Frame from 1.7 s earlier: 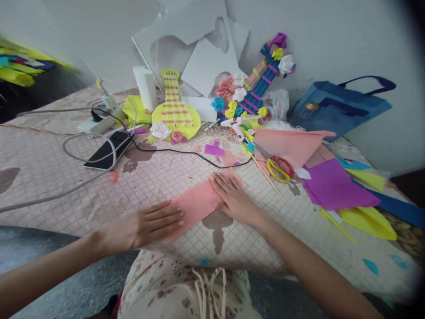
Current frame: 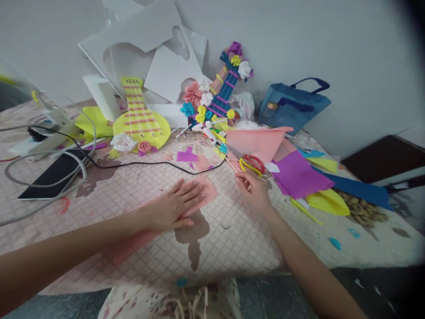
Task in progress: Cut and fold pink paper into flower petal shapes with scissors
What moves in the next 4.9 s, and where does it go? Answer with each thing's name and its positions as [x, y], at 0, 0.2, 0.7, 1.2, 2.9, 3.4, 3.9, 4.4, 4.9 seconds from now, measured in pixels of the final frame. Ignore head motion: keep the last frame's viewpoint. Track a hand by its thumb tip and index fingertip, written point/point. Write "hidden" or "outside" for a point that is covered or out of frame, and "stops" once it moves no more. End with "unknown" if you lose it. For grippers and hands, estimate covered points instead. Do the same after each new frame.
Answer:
long pink paper strip: [166, 219] [168, 221] [171, 214] [170, 210] [167, 210] [168, 213] [168, 208] [170, 205] [165, 213]
scissors with yellow and red handles: [248, 163] [248, 163] [248, 163] [248, 163] [256, 156] [250, 201] [240, 227] [236, 220] [230, 214]
left hand: [194, 226]/[208, 199] [193, 207]/[203, 185] [195, 193]/[190, 181] [194, 182]/[188, 184] [192, 190]/[192, 190] [191, 193]/[201, 188] [181, 180]/[191, 171] [184, 176]/[191, 169] [187, 188]/[193, 188]
right hand: [240, 179]/[236, 177] [240, 181]/[237, 180] [210, 181]/[209, 173] [206, 186]/[208, 185] [254, 163]/[258, 161] [244, 214]/[244, 209] [243, 244]/[240, 240] [231, 235]/[232, 232] [225, 221]/[226, 226]

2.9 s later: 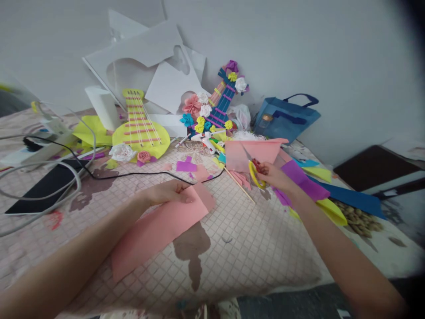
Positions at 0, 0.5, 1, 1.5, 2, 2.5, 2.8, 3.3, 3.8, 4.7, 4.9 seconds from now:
long pink paper strip: [166, 224] [166, 227] [166, 223] [168, 220] [162, 228] [161, 227] [160, 225] [150, 235] [148, 245] stops
scissors with yellow and red handles: [254, 167] [251, 213] [243, 241] [239, 234] [233, 227] [236, 232] [237, 234] [223, 280] [219, 291] [226, 288] [226, 285]
left hand: [193, 202]/[192, 202] [192, 206]/[201, 201] [182, 192]/[191, 183] [185, 188]/[191, 181] [187, 200]/[193, 200] [186, 188]/[187, 193] [183, 189]/[186, 194] [168, 206]/[172, 213] [168, 219]/[173, 224] [177, 225]/[180, 227] [178, 227]/[183, 230]
right hand: [252, 174]/[256, 171] [246, 228]/[245, 222] [247, 261]/[242, 256] [233, 251]/[233, 248] [228, 236]/[227, 240] [235, 237]/[230, 248] [236, 238]/[229, 250] [229, 305]/[212, 299] outside/[208, 314] [230, 318]/[215, 308] [229, 314]/[214, 306]

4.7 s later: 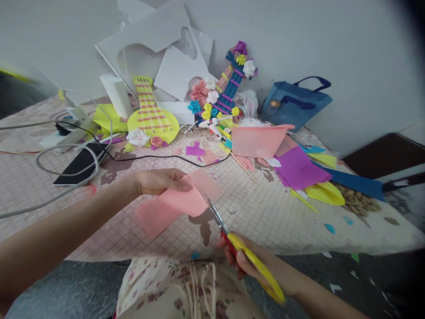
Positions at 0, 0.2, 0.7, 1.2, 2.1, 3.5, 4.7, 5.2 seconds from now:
scissors with yellow and red handles: [231, 239] [231, 238] [229, 239] [228, 235] [228, 235] [226, 234] [224, 228] [224, 227]
right hand: [235, 254]/[222, 253] [234, 252]/[222, 252] [228, 252]/[220, 251] [227, 248]/[220, 249] [227, 248]/[219, 250] [226, 244]/[223, 253] [225, 237]/[221, 243] [225, 237]/[219, 244]

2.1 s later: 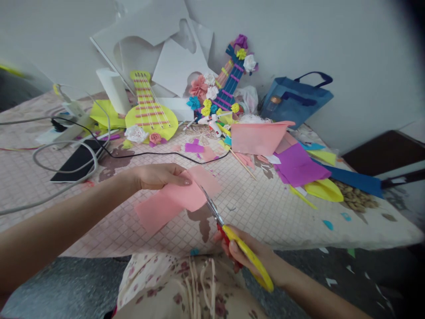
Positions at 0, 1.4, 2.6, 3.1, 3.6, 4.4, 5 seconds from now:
scissors with yellow and red handles: [226, 231] [225, 231] [223, 224] [223, 224] [222, 217] [220, 213] [219, 209]
left hand: [192, 186]/[193, 192] [191, 186]/[194, 192] [194, 188]/[197, 194] [194, 188]/[198, 194] [196, 188]/[200, 194] stops
right hand: [226, 245]/[218, 246] [225, 240]/[222, 249] [224, 233]/[220, 240] [223, 233]/[218, 241] [217, 226]/[215, 229] [217, 221]/[216, 227] [215, 216]/[217, 223]

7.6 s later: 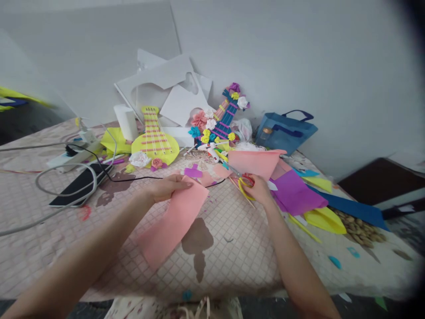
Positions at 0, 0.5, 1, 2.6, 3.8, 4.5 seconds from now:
long pink paper strip: [176, 222] [179, 222] [187, 220] [185, 222] stops
right hand: [242, 184]/[245, 177] [238, 178]/[238, 173] [195, 209]/[194, 210] [205, 186]/[206, 190] [206, 186]/[207, 188] [199, 185]/[202, 187]

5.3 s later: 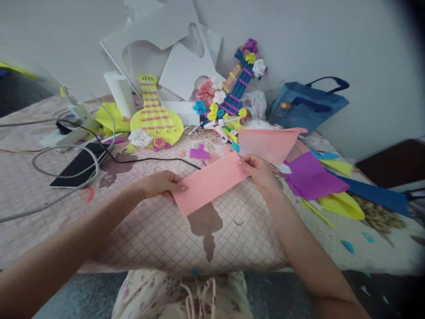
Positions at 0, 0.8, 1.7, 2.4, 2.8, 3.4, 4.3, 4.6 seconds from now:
long pink paper strip: [212, 182] [203, 191] [200, 192] [195, 193] [195, 193] [198, 192] stops
left hand: [187, 190]/[188, 193] [189, 192]/[191, 183] [205, 212]/[202, 186] [167, 210]/[170, 184] [166, 219]/[168, 189] [176, 208]/[180, 183] [178, 211]/[184, 185] unknown
right hand: [239, 162]/[242, 165] [229, 186]/[229, 188] [229, 187]/[230, 189] [229, 186]/[230, 189] [229, 186]/[230, 189] [229, 186]/[230, 189] [232, 182]/[232, 188] [235, 178]/[233, 184]

